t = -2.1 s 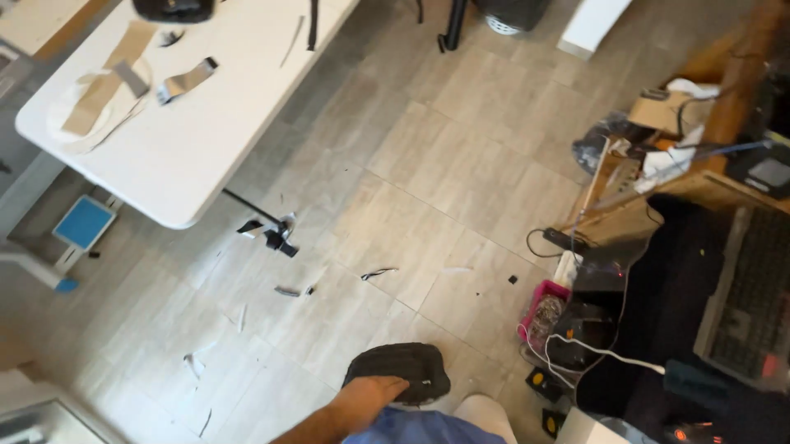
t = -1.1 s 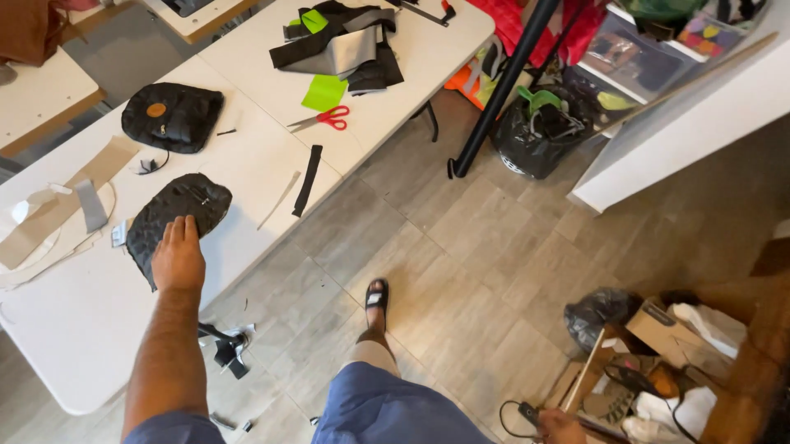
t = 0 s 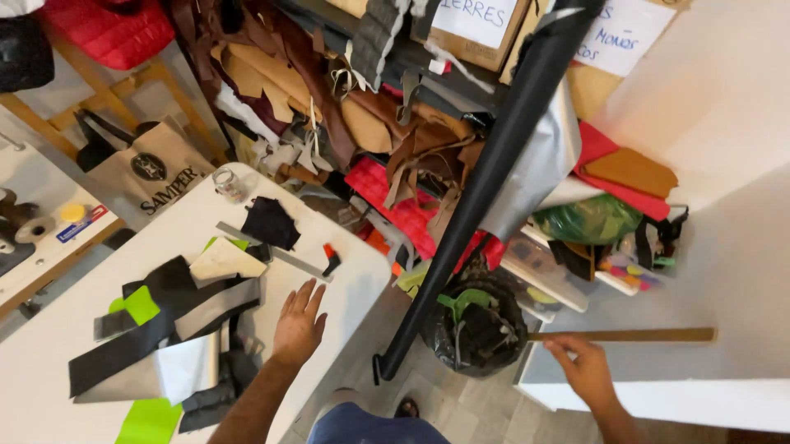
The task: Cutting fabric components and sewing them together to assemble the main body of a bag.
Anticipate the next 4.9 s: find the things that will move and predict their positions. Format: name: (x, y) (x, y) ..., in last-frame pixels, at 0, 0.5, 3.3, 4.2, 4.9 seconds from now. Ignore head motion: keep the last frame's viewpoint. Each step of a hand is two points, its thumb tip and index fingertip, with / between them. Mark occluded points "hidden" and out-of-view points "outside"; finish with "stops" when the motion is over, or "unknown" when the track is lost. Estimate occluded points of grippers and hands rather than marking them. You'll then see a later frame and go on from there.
left hand: (321, 313)/(322, 287) (410, 34)/outside (251, 146)/(201, 204) outside outside
right hand: (548, 345)/(544, 344) (486, 78)/(484, 48) (418, 234)/(400, 215) outside outside

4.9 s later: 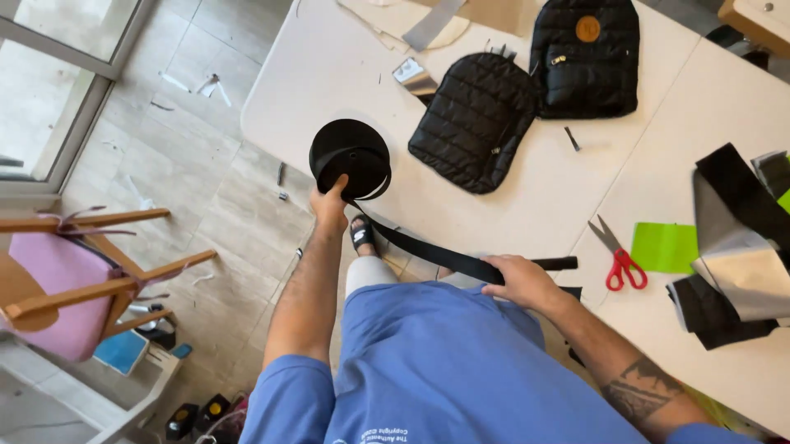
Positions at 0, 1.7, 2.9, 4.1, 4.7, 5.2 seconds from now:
roll of black webbing: (349, 160) (388, 101) (391, 111) stops
bunch of black and silver lining pieces: hidden hidden (591, 244) (718, 238) (703, 279) (678, 289)
left hand: (346, 171)/(332, 174) (472, 164)/(464, 135) (537, 251)/(544, 251) (638, 267)/(609, 223) (634, 260)/(640, 254) (671, 298)/(665, 303)
right hand: (483, 287)/(482, 258) (741, 303)/(748, 325) (627, 240)/(620, 242) (777, 266)/(781, 261) outside (765, 279)/(775, 269)

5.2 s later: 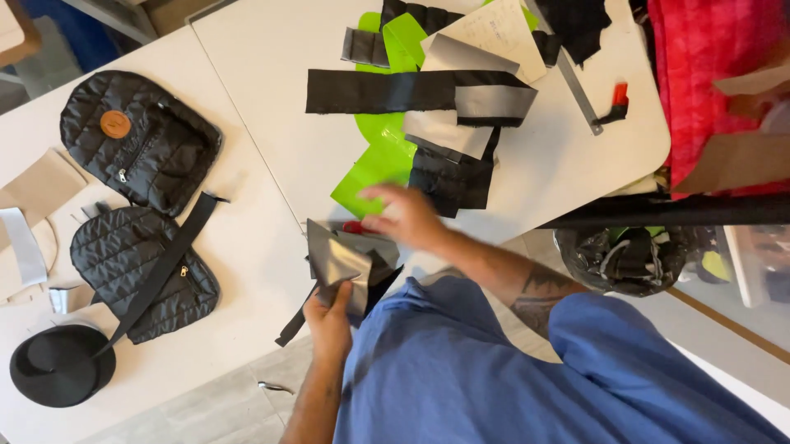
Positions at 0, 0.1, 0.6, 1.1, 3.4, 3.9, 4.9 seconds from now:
bunch of black and silver lining pieces: (349, 268) (331, 275) (313, 293) (304, 309) outside outside outside
long black and silver fabric strip: (413, 92) (413, 92) (384, 94) (330, 183) hidden hidden hidden
wide silver and black fabric piece: (451, 127) (443, 128) (468, 90) (468, 90) hidden hidden hidden
black quilted strip: (367, 46) (367, 46) (367, 46) (362, 44) outside outside outside
left hand: (351, 282)/(348, 292) (326, 293)/(325, 295) (309, 316)/(311, 315) (303, 342)/(307, 349) outside outside outside
right hand: (374, 209)/(373, 191) (454, 144)/(453, 114) (398, 125)/(388, 115) (342, 79)/(326, 57) outside outside outside

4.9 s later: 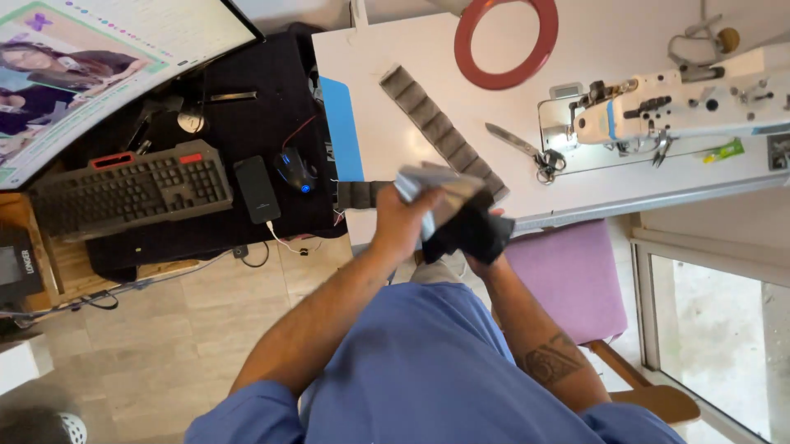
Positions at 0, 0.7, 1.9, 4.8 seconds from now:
bunch of black and silver lining pieces: (454, 212) (441, 133) (421, 137) hidden
large metal tailor's scissors: (531, 152) hidden (533, 138) outside
left hand: (447, 193)/(429, 186) (407, 127)/(381, 128) (412, 241)/(410, 229) outside
right hand: (469, 217)/(468, 210) (517, 136)/(525, 120) (544, 175)/(548, 151) outside

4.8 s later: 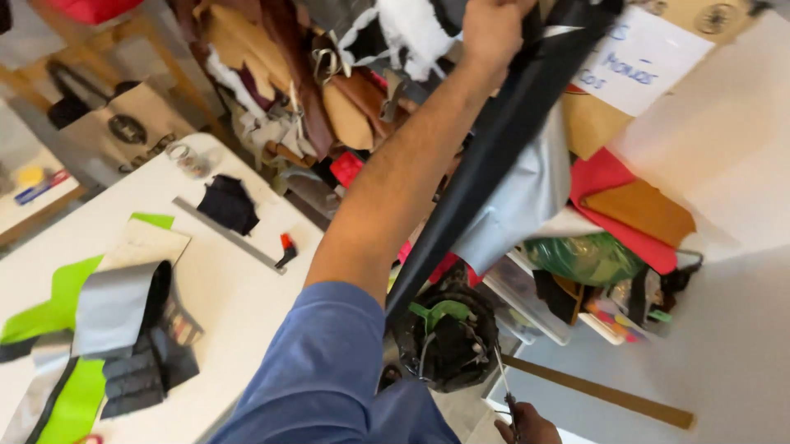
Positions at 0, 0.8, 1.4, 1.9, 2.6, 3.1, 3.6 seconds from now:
large metal tailor's scissors: (507, 392) outside outside (479, 55) (425, 206) (395, 203) (378, 200)
length of black binding tape: hidden (392, 76) (352, 229) (345, 285) (331, 258) (363, 249) (374, 162)
left hand: (508, 30)/(487, 48) (396, 87)/(381, 111) (296, 333)/(279, 350) (261, 415)/(245, 435) (252, 367)/(261, 375) (281, 376)/(285, 372) (368, 155)/(369, 158)
right hand: (496, 420)/(511, 411) (469, 13)/outside outside (458, 57)/(475, 47) (402, 200)/(427, 187) (365, 224)/(386, 208) (347, 229)/(366, 213)

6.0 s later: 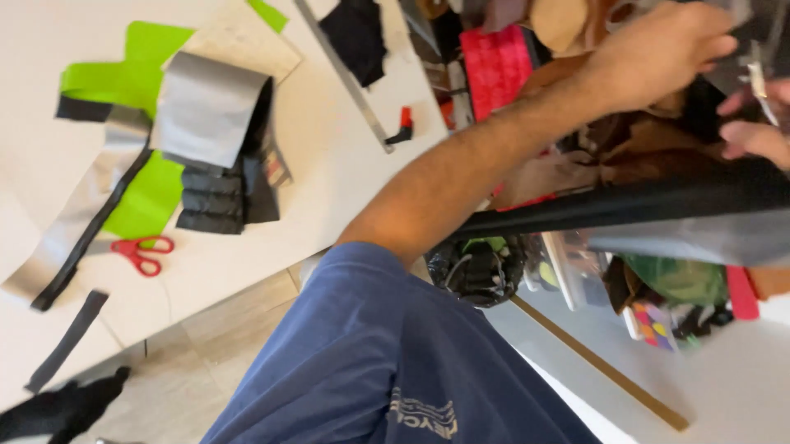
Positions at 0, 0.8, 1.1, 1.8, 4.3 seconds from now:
large metal tailor's scissors: (759, 84) (446, 186) (357, 143) hidden hidden
length of black binding tape: hidden (408, 245) (263, 420) outside hidden
left hand: (730, 46)/(717, 52) (412, 281)/(403, 286) (304, 407)/(308, 410) outside unknown
right hand: (725, 132)/(724, 115) (448, 216)/(452, 195) (372, 169)/(371, 156) outside outside

